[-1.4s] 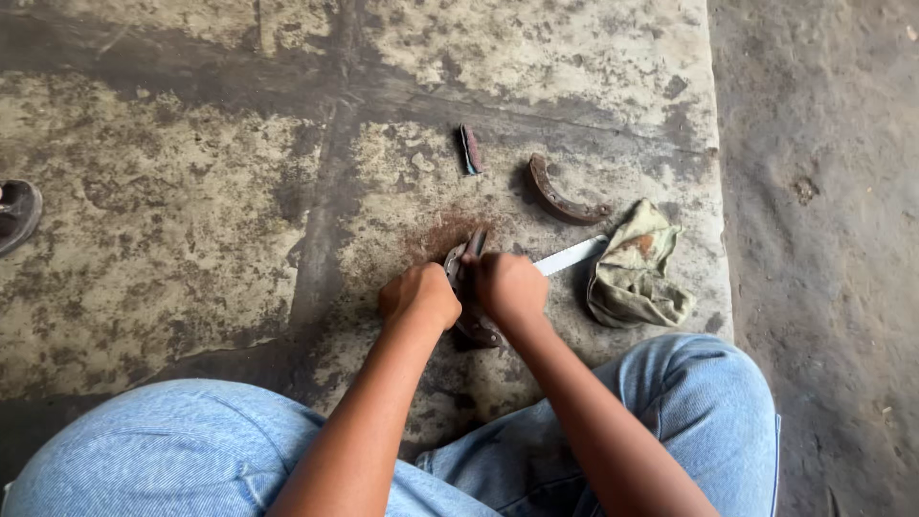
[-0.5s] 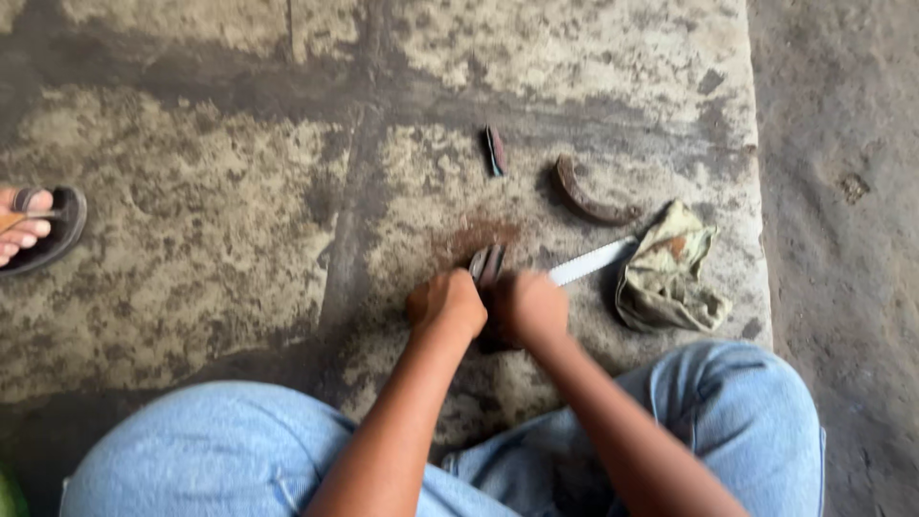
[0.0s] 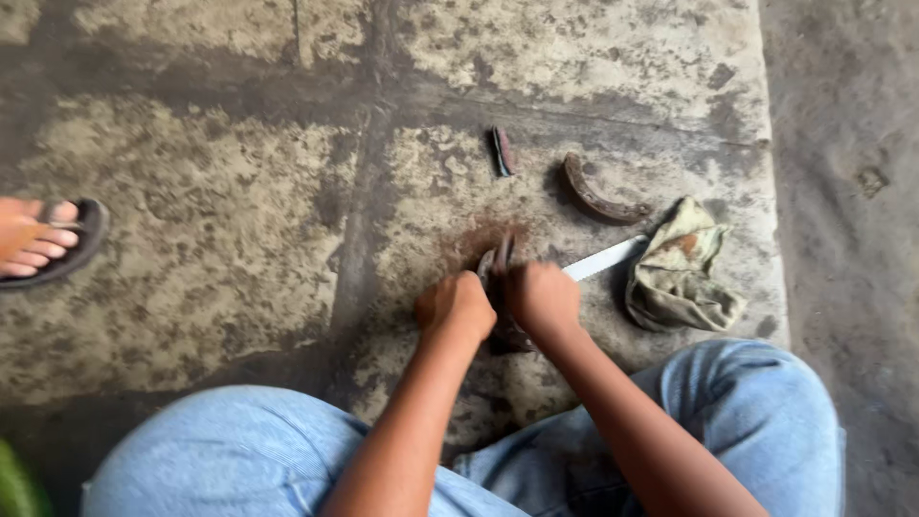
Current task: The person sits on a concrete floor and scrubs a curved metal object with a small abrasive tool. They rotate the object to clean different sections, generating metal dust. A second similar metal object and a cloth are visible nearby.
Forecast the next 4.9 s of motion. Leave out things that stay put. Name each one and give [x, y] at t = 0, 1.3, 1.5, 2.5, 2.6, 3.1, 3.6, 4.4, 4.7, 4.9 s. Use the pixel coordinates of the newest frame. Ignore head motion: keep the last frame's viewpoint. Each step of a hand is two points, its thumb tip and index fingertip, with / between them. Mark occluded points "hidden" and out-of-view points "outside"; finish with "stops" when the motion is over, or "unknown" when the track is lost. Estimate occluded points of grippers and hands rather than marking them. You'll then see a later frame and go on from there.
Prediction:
curved metal brake shoe: [491, 287] [493, 291] [495, 297] [492, 252] [495, 252] [495, 263] [489, 261] [493, 266] stops
small folded sandpaper piece: [505, 253] [593, 207] [617, 199] [516, 248] [521, 276] [523, 261] [515, 254] [524, 260] [524, 266] [516, 285]
left hand: [477, 314]/[471, 309] [479, 292]/[478, 284] [477, 281]/[476, 275] [482, 304]/[476, 291] [485, 304]/[476, 289] [500, 325]/[473, 299] [511, 336]/[469, 298] [498, 332]/[479, 308] [496, 334]/[477, 308] [496, 324]/[478, 298]
right hand: [503, 279]/[519, 295] [583, 222]/[588, 210] [611, 213]/[611, 206] [504, 249]/[517, 248] [509, 284]/[516, 276] [513, 262]/[519, 262] [510, 255]/[515, 257] [500, 268]/[509, 260] [497, 273]/[512, 272] [501, 296]/[507, 290]

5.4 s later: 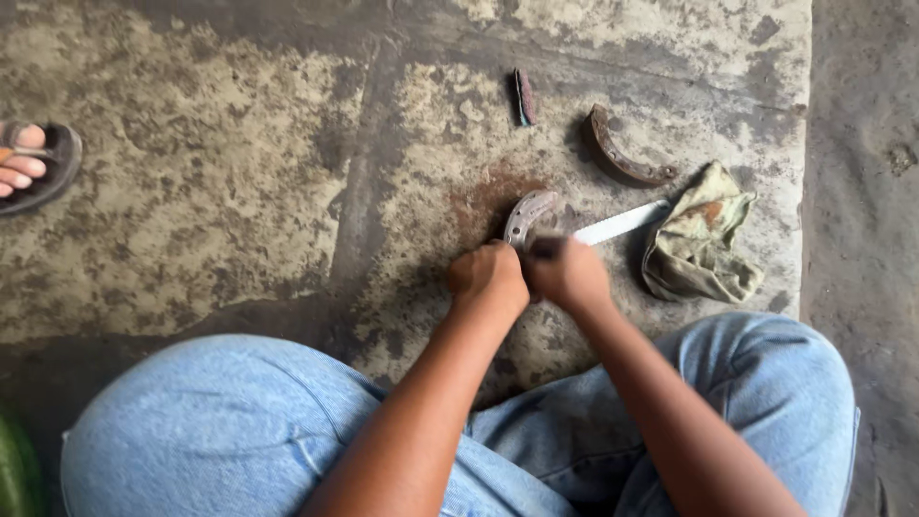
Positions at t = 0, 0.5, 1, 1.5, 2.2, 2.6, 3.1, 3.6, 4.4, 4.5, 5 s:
small folded sandpaper piece: [543, 247] [551, 227] [536, 225] [553, 230] [551, 226] [552, 239] [545, 242] [544, 241] [564, 214] [560, 218] [546, 223]
left hand: [510, 282]/[496, 260] [511, 287]/[498, 268] [506, 281]/[497, 273] [518, 301]/[503, 284] [516, 301]/[499, 291] [517, 301]/[505, 287] [515, 294]/[506, 283] [518, 291]/[504, 278] [505, 271]/[482, 223] [503, 268]/[478, 219] [508, 276]/[493, 258]
right hand: [523, 253]/[527, 251] [530, 230]/[540, 236] [514, 235]/[530, 229] [546, 233]/[559, 225] [539, 233]/[551, 228] [536, 246]/[542, 238] [530, 245]/[538, 241] [528, 245]/[533, 242] [564, 212]/[573, 217] [551, 221]/[560, 223] [534, 228]/[538, 224]

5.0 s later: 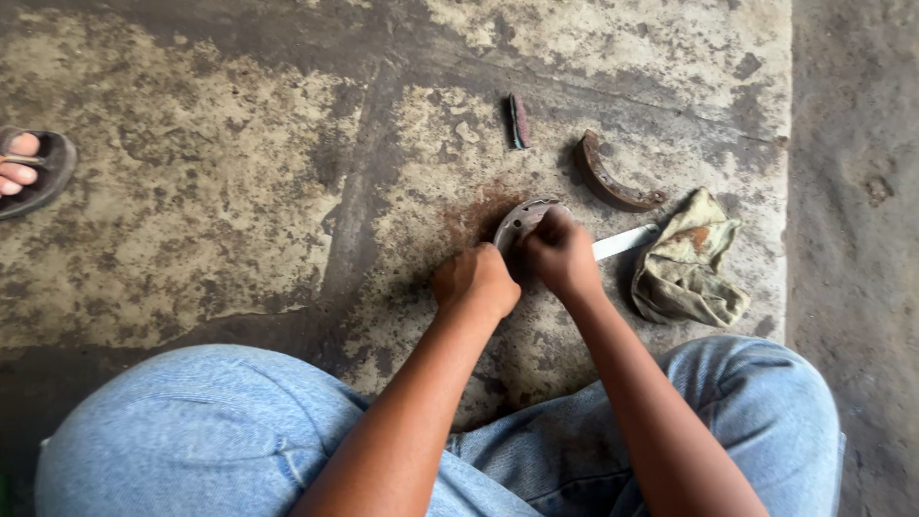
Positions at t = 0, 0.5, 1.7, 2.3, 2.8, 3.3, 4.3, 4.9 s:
small folded sandpaper piece: [541, 234] [528, 254] [539, 232] [544, 233] [539, 242] [529, 234] [555, 210] [545, 220]
right hand: [530, 239]/[534, 235] [514, 259]/[521, 255] [527, 237]/[535, 235] [538, 230]/[543, 223] [527, 235]/[530, 230] [516, 239]/[527, 238] [548, 210]/[562, 216] [533, 212]/[544, 214]

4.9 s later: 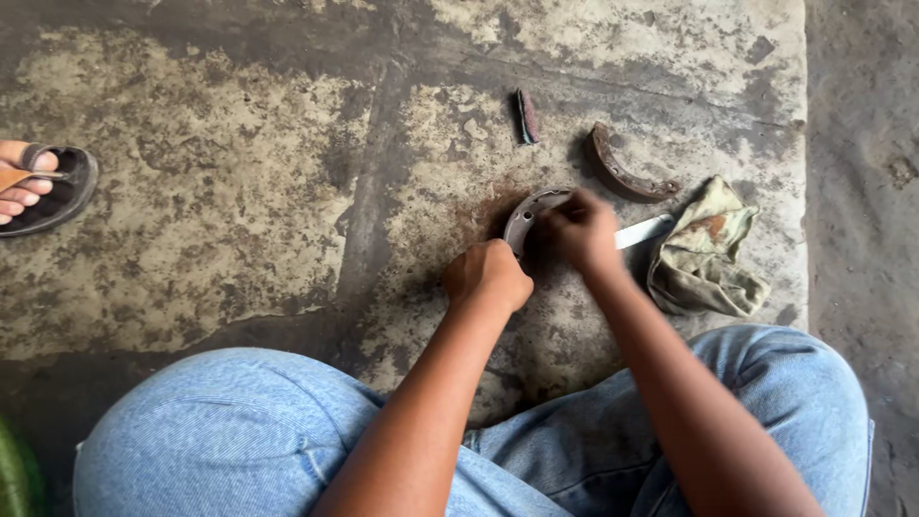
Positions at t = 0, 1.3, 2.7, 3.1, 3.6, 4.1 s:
small folded sandpaper piece: [554, 217] [550, 223] [568, 217] [569, 219] [541, 234] [577, 220]
right hand: [542, 209]/[553, 211] [550, 226]/[569, 227] [553, 210]/[562, 212] [563, 213]/[573, 223] [534, 235]/[542, 236] [576, 216]/[581, 214]

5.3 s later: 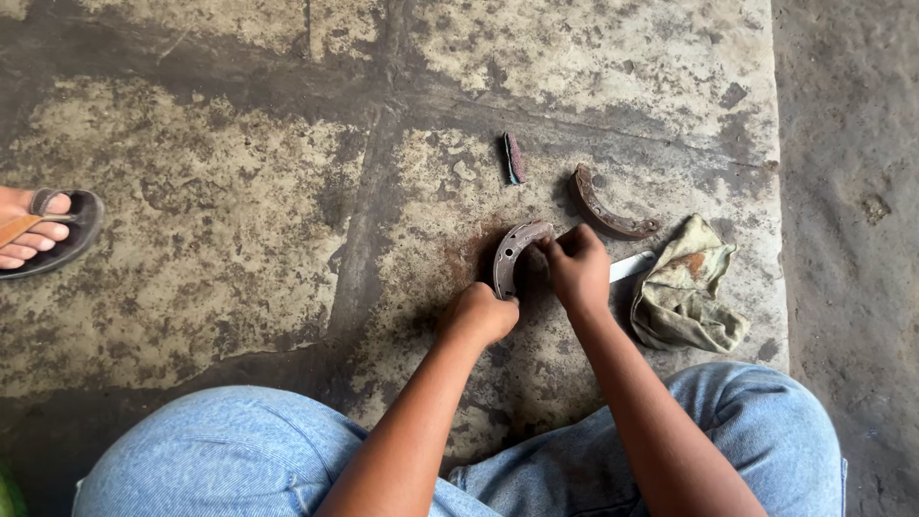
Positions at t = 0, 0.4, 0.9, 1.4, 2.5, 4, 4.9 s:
curved metal brake shoe: [507, 253] [505, 247] [492, 240] [500, 236] [502, 238] [505, 246] [507, 247]
small folded sandpaper piece: [553, 244] [548, 242] [516, 250] [505, 266] [511, 276] [515, 263] [529, 253]
left hand: [515, 303]/[492, 311] [502, 292]/[489, 302] [481, 302]/[473, 291] [489, 299]/[479, 290] stops
right hand: [544, 238]/[558, 249] [540, 241]/[557, 238] [519, 254]/[522, 240] [501, 276]/[508, 271] [498, 281]/[503, 272] [505, 264]/[515, 260] [519, 251]/[531, 249]

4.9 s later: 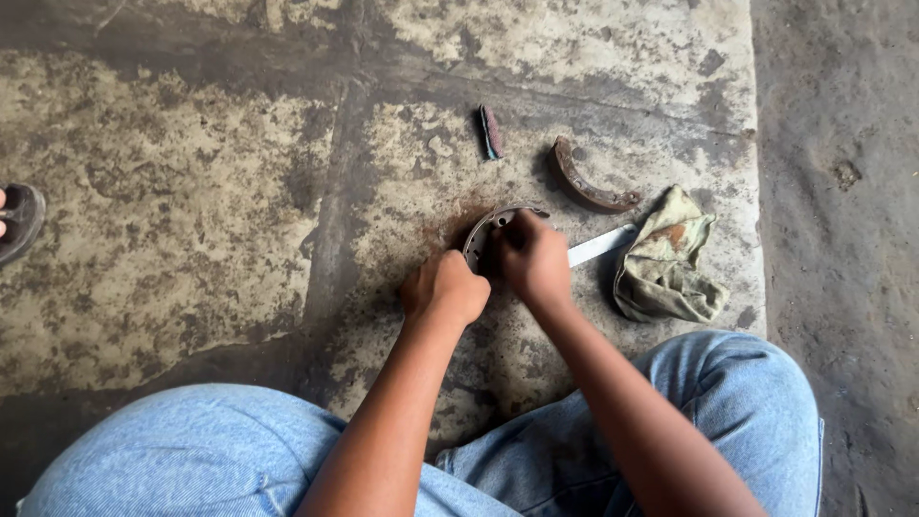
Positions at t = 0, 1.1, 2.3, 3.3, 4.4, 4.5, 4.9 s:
curved metal brake shoe: [484, 228] [482, 223] [484, 229] [477, 229] [512, 219] stops
small folded sandpaper piece: [507, 234] [487, 242] [513, 242] [509, 232] [523, 230] [525, 224] [552, 223]
left hand: [469, 283]/[460, 278] [469, 282]/[457, 277] [470, 288]/[460, 281] [468, 287]/[460, 285] [482, 314]/[483, 308] [470, 315]/[472, 309] [437, 324]/[447, 314]
right hand: [496, 232]/[509, 230] [478, 250]/[497, 237] [502, 238]/[519, 232] [501, 222]/[515, 226] [516, 226]/[541, 227] [516, 221]/[541, 223] [541, 218]/[563, 217]

